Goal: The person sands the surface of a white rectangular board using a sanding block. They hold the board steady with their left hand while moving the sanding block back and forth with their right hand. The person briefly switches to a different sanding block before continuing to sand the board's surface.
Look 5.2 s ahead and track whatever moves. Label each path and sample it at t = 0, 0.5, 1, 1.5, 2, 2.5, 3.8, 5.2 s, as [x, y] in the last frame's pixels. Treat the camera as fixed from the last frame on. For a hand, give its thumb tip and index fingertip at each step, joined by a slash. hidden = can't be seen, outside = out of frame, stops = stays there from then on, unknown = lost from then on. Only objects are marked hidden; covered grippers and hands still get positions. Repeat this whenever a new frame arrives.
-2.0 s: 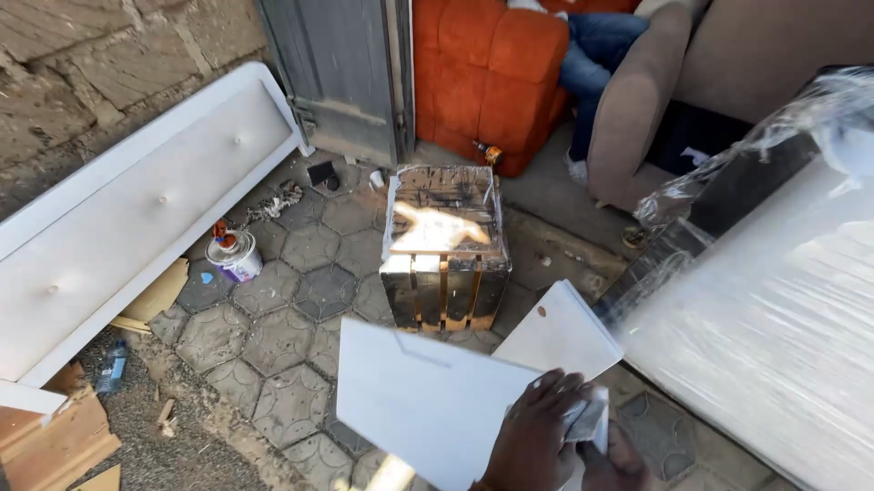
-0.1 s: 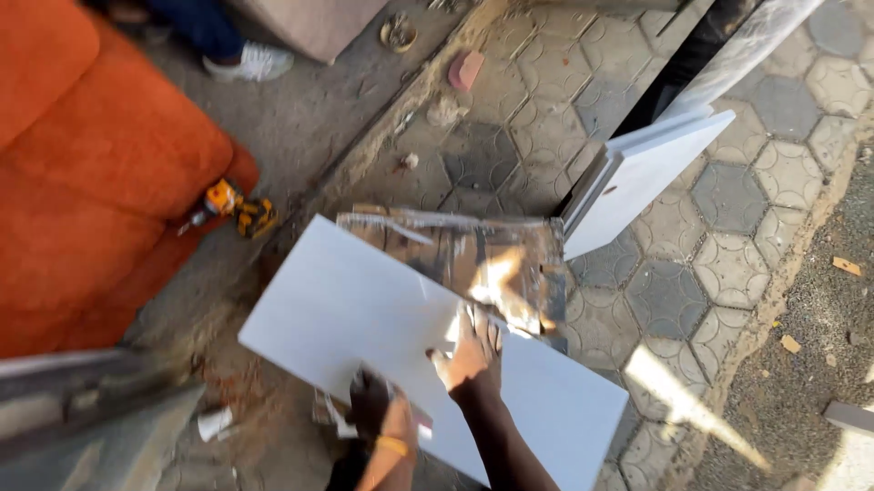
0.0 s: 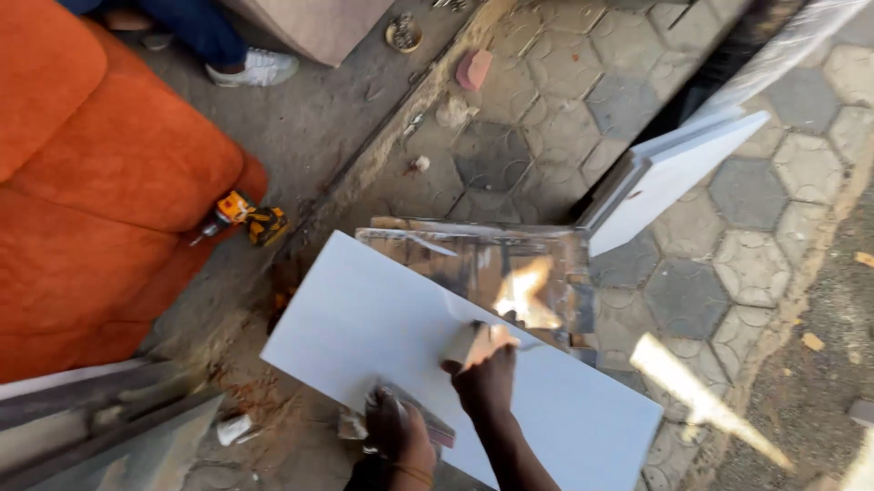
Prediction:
white rectangular board: [457, 375] [383, 357] [388, 362] [381, 365] [384, 364] [391, 375] stops
worn gray folded sandpaper: [417, 416] [352, 383] [476, 355] [461, 356] [468, 368] [464, 342] [486, 377] [470, 372]
left hand: [370, 398]/[378, 393] [353, 361]/[352, 358] [407, 347]/[396, 329] [416, 353]/[387, 332] [420, 350]/[390, 330] stops
right hand: [441, 372]/[480, 338] [416, 361]/[432, 344] [491, 362]/[479, 362] [456, 353]/[471, 366] [447, 359]/[458, 367] [451, 344]/[455, 329] [491, 387]/[483, 377] [449, 363]/[458, 372]

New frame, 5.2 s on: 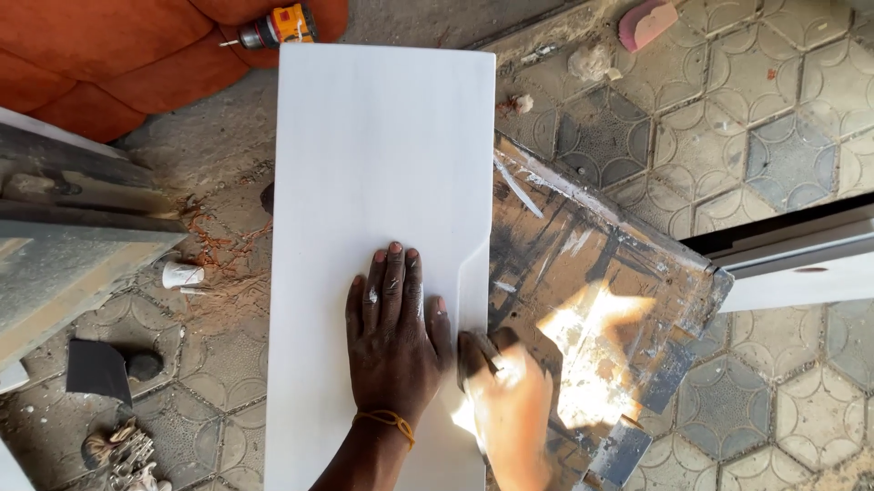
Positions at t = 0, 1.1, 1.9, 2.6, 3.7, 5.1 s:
worn gray folded sandpaper: [489, 357] [495, 368] [499, 360] [481, 289] [480, 302] [486, 352]
right hand: [467, 330]/[470, 348] [487, 389]/[480, 379] [475, 332]/[493, 351] [476, 296]/[484, 314] [472, 307]/[485, 328] [470, 315]/[479, 344]

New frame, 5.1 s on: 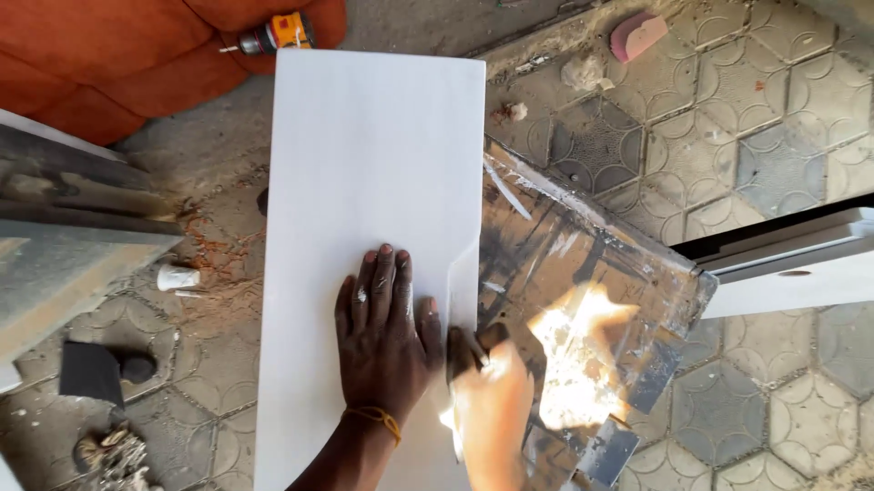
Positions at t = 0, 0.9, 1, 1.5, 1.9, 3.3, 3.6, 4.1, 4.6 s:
white rectangular board: [371, 311] [382, 227] [385, 218] [381, 216] [391, 219] [354, 219] [362, 218] stops
worn gray folded sandpaper: [471, 351] [467, 259] [455, 273] [477, 239] [463, 286] [452, 294] [454, 319] [461, 350] [463, 322]
left hand: [424, 296]/[402, 246] [458, 203]/[470, 169] [459, 201]/[476, 166] [459, 197]/[477, 167] [469, 194]/[478, 167] [444, 216]/[458, 169] [435, 216]/[462, 168] stops
right hand: [455, 314]/[464, 343] [477, 247]/[469, 264] [475, 247]/[467, 272] [490, 222]/[478, 241] [468, 259]/[466, 273] [461, 250]/[466, 278] [447, 307]/[447, 318] [458, 322]/[458, 338] [467, 304]/[464, 316]

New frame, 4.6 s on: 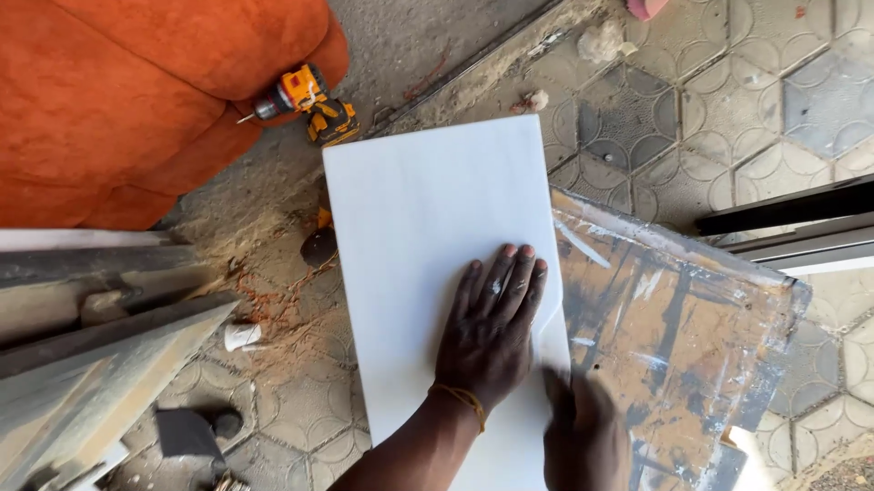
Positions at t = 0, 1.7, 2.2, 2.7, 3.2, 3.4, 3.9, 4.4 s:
worn gray folded sandpaper: [557, 396] hidden [557, 395] [559, 390] [560, 397] [552, 368] [556, 394] [559, 411]
left hand: [516, 315]/[541, 265] [623, 357]/[642, 308] [539, 342]/[545, 297] [523, 341]/[546, 298] [528, 339]/[544, 298] [539, 340]/[543, 298] [539, 342]/[545, 296] [549, 346]/[547, 302]

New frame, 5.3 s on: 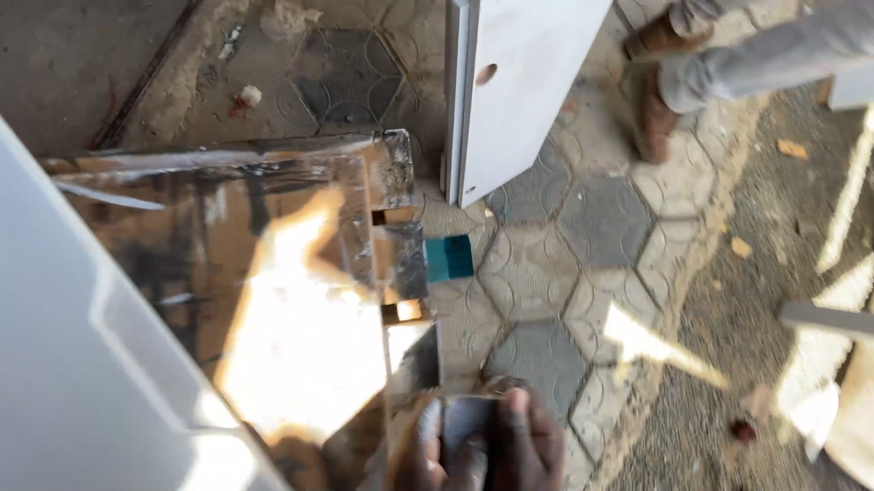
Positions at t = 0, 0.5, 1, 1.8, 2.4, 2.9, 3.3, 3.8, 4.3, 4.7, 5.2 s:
white rectangular board: [75, 375] [75, 375] [75, 375] [75, 375] [52, 379] [64, 383] [79, 395] [76, 407] [77, 407] [72, 398] [53, 395]
worn gray folded sandpaper: [467, 426] [475, 291] [494, 320] outside outside outside outside outside outside outside outside
teal-backed dark sandpaper: [448, 258] [448, 258] [507, 247] [286, 416] [202, 380] [226, 339] [199, 317] [230, 368] [206, 372] [189, 374] [214, 375]
left hand: [470, 416]/[454, 382] [472, 296]/[463, 291] [470, 305]/[495, 314] [160, 432]/[194, 445] [25, 299]/outside [46, 288]/outside [20, 315]/outside [24, 342]/outside [27, 341]/outside [31, 346]/outside [23, 348]/outside
right hand: [506, 371]/[500, 419] [475, 266]/[475, 263] [522, 269]/[527, 251] [253, 365]/[270, 355] [174, 358]/[214, 346] [235, 333]/[248, 330] [148, 309]/[190, 275] [252, 372]/[254, 378] [252, 374]/[246, 386] [227, 399]/[218, 387] [229, 405]/[223, 388]

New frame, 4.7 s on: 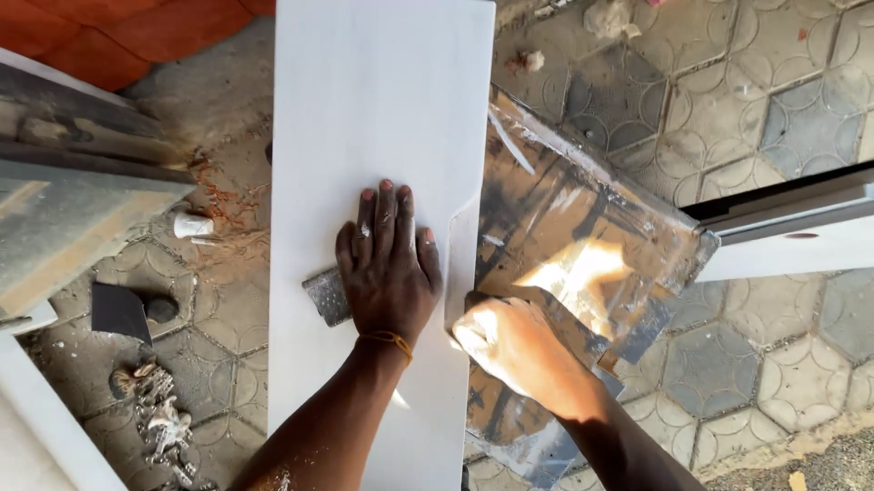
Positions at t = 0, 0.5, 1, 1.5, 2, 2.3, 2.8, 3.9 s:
teal-backed dark sandpaper: [478, 316] [481, 324] [483, 329] [473, 319] [481, 326] [484, 332] [492, 340] [474, 337]
right hand: [481, 348]/[486, 339] [476, 351]/[467, 331] [480, 347]/[478, 340] [475, 352]/[481, 331] [486, 361]/[475, 320] [482, 365]/[475, 320] [487, 378]/[485, 318] [462, 314]/[467, 343]

